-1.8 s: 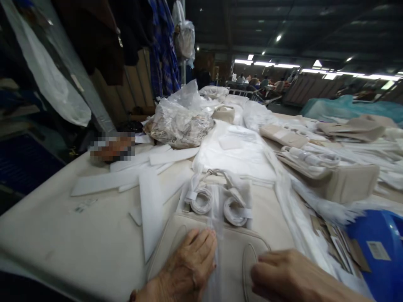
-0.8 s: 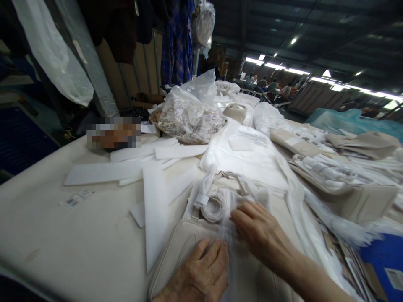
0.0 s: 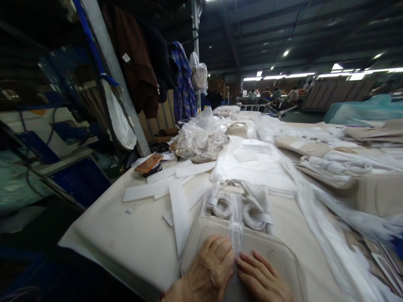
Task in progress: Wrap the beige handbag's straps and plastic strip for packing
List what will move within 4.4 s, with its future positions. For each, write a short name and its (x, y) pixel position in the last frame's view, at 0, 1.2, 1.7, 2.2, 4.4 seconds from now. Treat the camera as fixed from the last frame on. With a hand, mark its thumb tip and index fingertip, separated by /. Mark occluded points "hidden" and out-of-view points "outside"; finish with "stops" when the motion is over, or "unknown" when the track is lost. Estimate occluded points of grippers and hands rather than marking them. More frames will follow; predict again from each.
right hand: (255, 283)/(238, 272) outside outside (278, 266)/(285, 287) (251, 283)/(230, 270)

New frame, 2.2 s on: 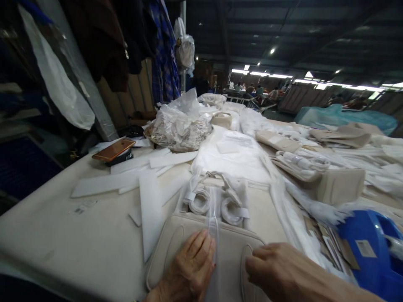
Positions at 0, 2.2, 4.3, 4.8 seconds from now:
right hand: (254, 267)/(260, 289) (224, 284)/(204, 273) outside outside

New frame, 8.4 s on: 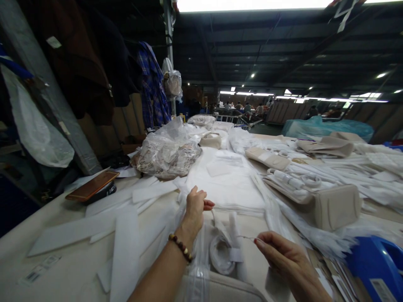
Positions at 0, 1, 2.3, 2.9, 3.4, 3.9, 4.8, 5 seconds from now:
brown hang tag with string: (276, 284) (240, 224) hidden hidden (224, 206) (206, 207) (199, 224) (198, 223)
left hand: (205, 194)/(201, 187) (206, 214)/(214, 217) (203, 217)/(209, 217) (205, 215)/(210, 216) (207, 209)/(208, 213) (203, 204)/(206, 207) (203, 225)/(209, 211) (203, 220)/(210, 210)
right hand: (256, 238)/(258, 252) (213, 214)/(214, 216) (219, 212)/(219, 215) (216, 211)/(219, 214) (216, 207)/(213, 202) (206, 204)/(205, 199) (204, 219)/(197, 217) (207, 230)/(194, 220)

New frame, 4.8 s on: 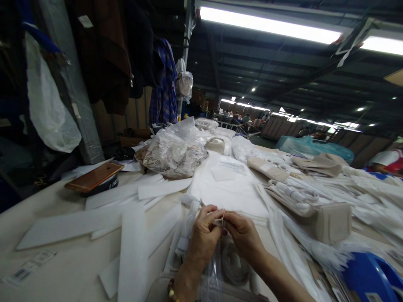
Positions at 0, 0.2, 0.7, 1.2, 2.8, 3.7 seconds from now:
white foam strip: (133, 252) (133, 252) (133, 252) (133, 252) (132, 254) outside
left hand: (220, 229)/(226, 215) (219, 224)/(226, 214) (219, 220)/(226, 224) (217, 223)/(218, 232) (137, 230)/(125, 219) outside
right hand: (221, 223)/(214, 220) (227, 235)/(213, 224) (230, 212)/(234, 218) (229, 216)/(219, 218) (279, 299)/(269, 290) outside

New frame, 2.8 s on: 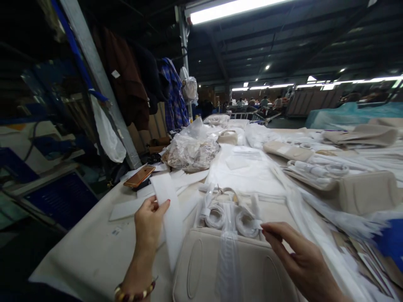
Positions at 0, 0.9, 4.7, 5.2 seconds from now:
beige handbag with wrapped straps: (229, 256) (229, 256) (232, 244) (228, 250)
white foam strip: (170, 216) outside (276, 257) (270, 253)
left hand: (170, 200)/(162, 196) outside unknown
right hand: (268, 234)/(261, 230) outside outside/(275, 270) outside/(276, 296)

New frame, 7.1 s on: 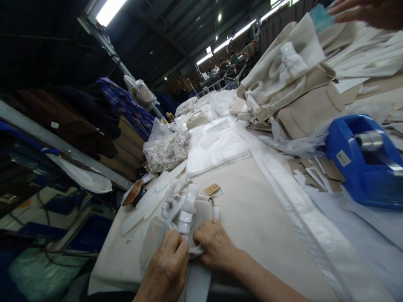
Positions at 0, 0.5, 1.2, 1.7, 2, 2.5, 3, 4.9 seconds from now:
beige handbag with wrapped straps: (176, 235) (177, 235) (174, 242) (174, 237) (185, 215) (185, 214) (185, 215) (198, 186)
white foam strip: (201, 273) (200, 270) (205, 256) (212, 241) hidden hidden hidden hidden
left hand: (180, 249)/(188, 258) (186, 244)/(190, 240) (178, 264)/(184, 233) (188, 244)/(191, 223) (205, 203)/(202, 188) (205, 204)/(204, 190) (168, 215)/(162, 207) (177, 219)/(181, 211)
right hand: (196, 256)/(196, 246) (199, 244)/(199, 245) (206, 265)/(206, 281) (211, 262)/(207, 271) (221, 210)/(221, 219) (214, 215)/(215, 219) (212, 205)/(214, 211) (177, 204)/(177, 208)

